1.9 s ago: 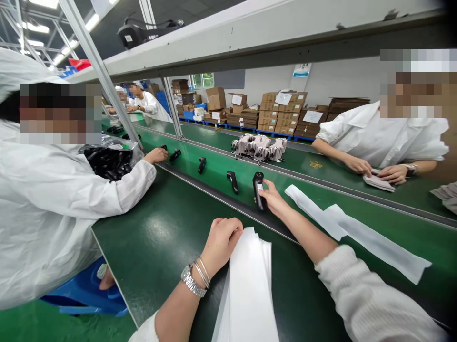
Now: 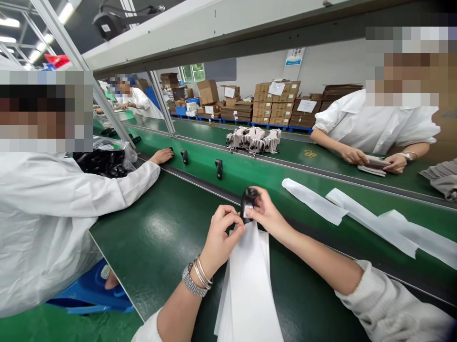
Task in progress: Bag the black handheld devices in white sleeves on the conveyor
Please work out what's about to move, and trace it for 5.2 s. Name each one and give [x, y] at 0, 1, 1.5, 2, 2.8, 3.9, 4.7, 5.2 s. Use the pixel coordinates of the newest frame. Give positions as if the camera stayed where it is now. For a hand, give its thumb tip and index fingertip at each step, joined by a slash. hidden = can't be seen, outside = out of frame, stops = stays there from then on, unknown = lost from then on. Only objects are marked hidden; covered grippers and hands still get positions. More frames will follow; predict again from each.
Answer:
black handheld device: [218, 168] [233, 169] [251, 201] [254, 198] [259, 196] hidden hidden hidden
black handheld device: [184, 157] [184, 157] [184, 157] [184, 157] [184, 157] [184, 157] [240, 173] [251, 202]
white sleeve: [249, 280] [403, 225] stops
white sleeve: hidden [245, 273] [246, 293] [248, 287] [250, 286] [243, 284] [319, 204] [319, 204]
left hand: [243, 225]/[242, 229] [236, 224]/[236, 231] [242, 226]/[241, 229] [244, 229]/[244, 232] [247, 233]/[246, 237] [230, 218]/[230, 224] [235, 224]/[238, 227] [244, 230]/[242, 232]
right hand: [246, 209]/[249, 191] [234, 175]/[234, 174] [252, 207]/[259, 179] [255, 199]/[264, 176] [260, 197]/[269, 172] [237, 241]/[230, 241] [242, 181]/[243, 171] [249, 209]/[257, 180]

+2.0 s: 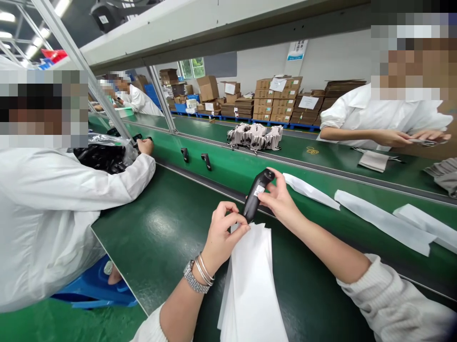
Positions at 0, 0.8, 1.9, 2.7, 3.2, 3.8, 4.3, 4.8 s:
black handheld device: [206, 161] [206, 161] [206, 161] [242, 170] [254, 198] hidden hidden hidden
black handheld device: [185, 154] [185, 154] [185, 154] [185, 154] [185, 154] [185, 154] [238, 167] [250, 200]
white sleeve: [252, 282] [255, 280] [249, 279] [325, 199] stops
white sleeve: hidden hidden hidden [249, 272] [251, 280] [269, 198] [289, 190] [289, 190]
left hand: [247, 225]/[246, 228] [250, 229]/[248, 232] [233, 214]/[233, 220] [238, 220]/[241, 223] [247, 226]/[245, 228] [238, 223]/[234, 223] [236, 219]/[240, 224] [244, 224]/[243, 227]
right hand: [257, 195]/[267, 172] [264, 193]/[272, 167] [240, 237]/[233, 237] [244, 178]/[244, 168] [252, 205]/[260, 177] [255, 172]/[256, 176] [241, 175]/[241, 165] [248, 209]/[253, 183]

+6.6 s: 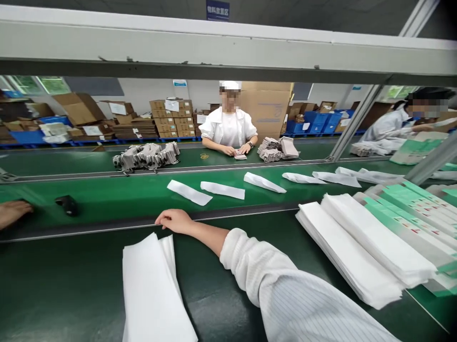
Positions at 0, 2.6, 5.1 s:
right hand: [161, 221]/[155, 226] [156, 230]/[152, 234] [157, 228]/[150, 232]

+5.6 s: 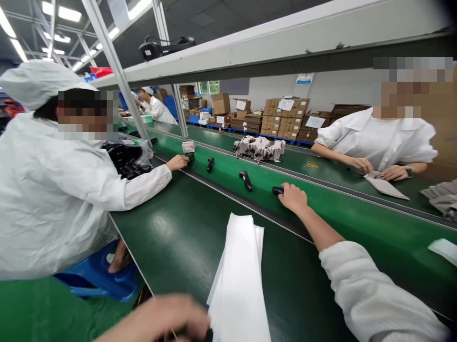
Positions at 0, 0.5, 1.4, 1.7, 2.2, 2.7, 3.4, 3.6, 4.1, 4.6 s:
black handheld device: [279, 191] [289, 192] hidden hidden hidden hidden hidden hidden hidden hidden
black handheld device: [246, 180] [246, 180] [246, 180] [259, 183] [272, 187] [248, 189] [250, 184] [238, 190] hidden hidden
black handheld device: [210, 164] [210, 164] [210, 164] [210, 164] [210, 164] [210, 164] [210, 164] [210, 164] [210, 164] [261, 184]
white sleeve: [241, 276] [242, 272] [240, 250] [274, 204] [321, 210] stops
white sleeve: hidden hidden hidden [241, 267] [240, 263] [241, 259] [239, 254] [238, 243] [268, 199] [305, 203]
left hand: [193, 335]/[206, 324] [239, 211]/[236, 220] [237, 205]/[236, 208] [232, 207]/[229, 211] [236, 212]/[238, 219] [241, 215]/[240, 217] [241, 215]/[242, 217] [239, 210]/[240, 213] [234, 210]/[232, 212] [236, 213]/[239, 217]
right hand: [280, 194]/[281, 187] [289, 186]/[296, 176] [238, 201]/[231, 207] [263, 179]/[261, 186] [272, 189]/[277, 177] [247, 196]/[259, 174] [249, 191]/[267, 167] [242, 197]/[242, 186] [263, 181]/[263, 188] [263, 186]/[268, 177]

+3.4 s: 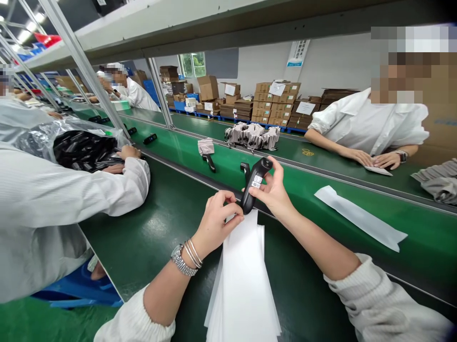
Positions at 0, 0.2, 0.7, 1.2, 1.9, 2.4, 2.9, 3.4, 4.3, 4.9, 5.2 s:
black handheld device: [255, 184] [240, 194] hidden hidden hidden hidden hidden hidden hidden hidden hidden
black handheld device: [245, 171] [245, 171] [245, 171] [259, 177] hidden hidden hidden hidden hidden hidden hidden
black handheld device: [209, 162] [209, 162] [209, 162] [209, 162] [209, 162] [245, 175] [254, 182] hidden hidden hidden hidden
white sleeve: [244, 276] [243, 266] [274, 200] [364, 216] stops
white sleeve: hidden hidden [242, 274] [239, 266] [241, 263] [370, 222] stops
white sleeve: hidden hidden hidden hidden hidden [239, 264] [241, 262] [242, 264] [341, 222] stops
left hand: [240, 216]/[242, 219] [238, 212]/[240, 215] [231, 210]/[228, 212] [234, 214]/[237, 217] [234, 205]/[233, 210] [231, 210]/[232, 217] [238, 215]/[237, 219] [234, 209]/[235, 214] [230, 212]/[234, 212] [232, 212]/[237, 214] [233, 212]/[238, 214]
right hand: [249, 188]/[268, 158] [241, 196]/[239, 182] [263, 174]/[263, 182] [261, 179]/[265, 167] [234, 217]/[231, 219] [253, 179]/[255, 174] [251, 187]/[261, 165] [234, 221]/[232, 223] [248, 203]/[246, 207] stops

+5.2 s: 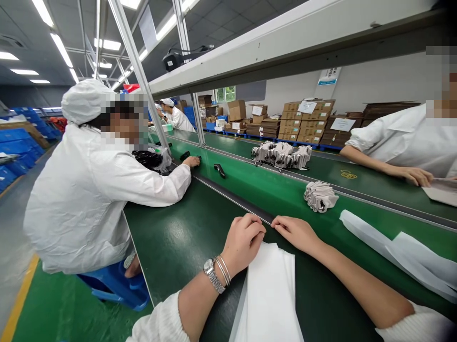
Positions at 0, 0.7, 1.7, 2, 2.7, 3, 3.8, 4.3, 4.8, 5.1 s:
black handheld device: [219, 170] [219, 170] [219, 170] [219, 170] [219, 170] [219, 170] [219, 170] [219, 170] [287, 198] [302, 192]
left hand: [261, 231]/[266, 234] [261, 232]/[266, 235] [262, 234]/[266, 237] [261, 234]/[266, 236] [261, 233]/[265, 236] [261, 233]/[266, 236] [262, 234]/[266, 237] [257, 230]/[258, 230] [258, 238]/[256, 245] [259, 232]/[259, 238]
right hand: [278, 225]/[274, 229] [278, 226]/[273, 229] [279, 226]/[274, 230] [277, 226]/[273, 230] [277, 226]/[273, 230] [277, 226]/[274, 229] [277, 226]/[273, 229] [279, 220]/[274, 221] [292, 205]/[291, 196] [289, 198]/[304, 179]

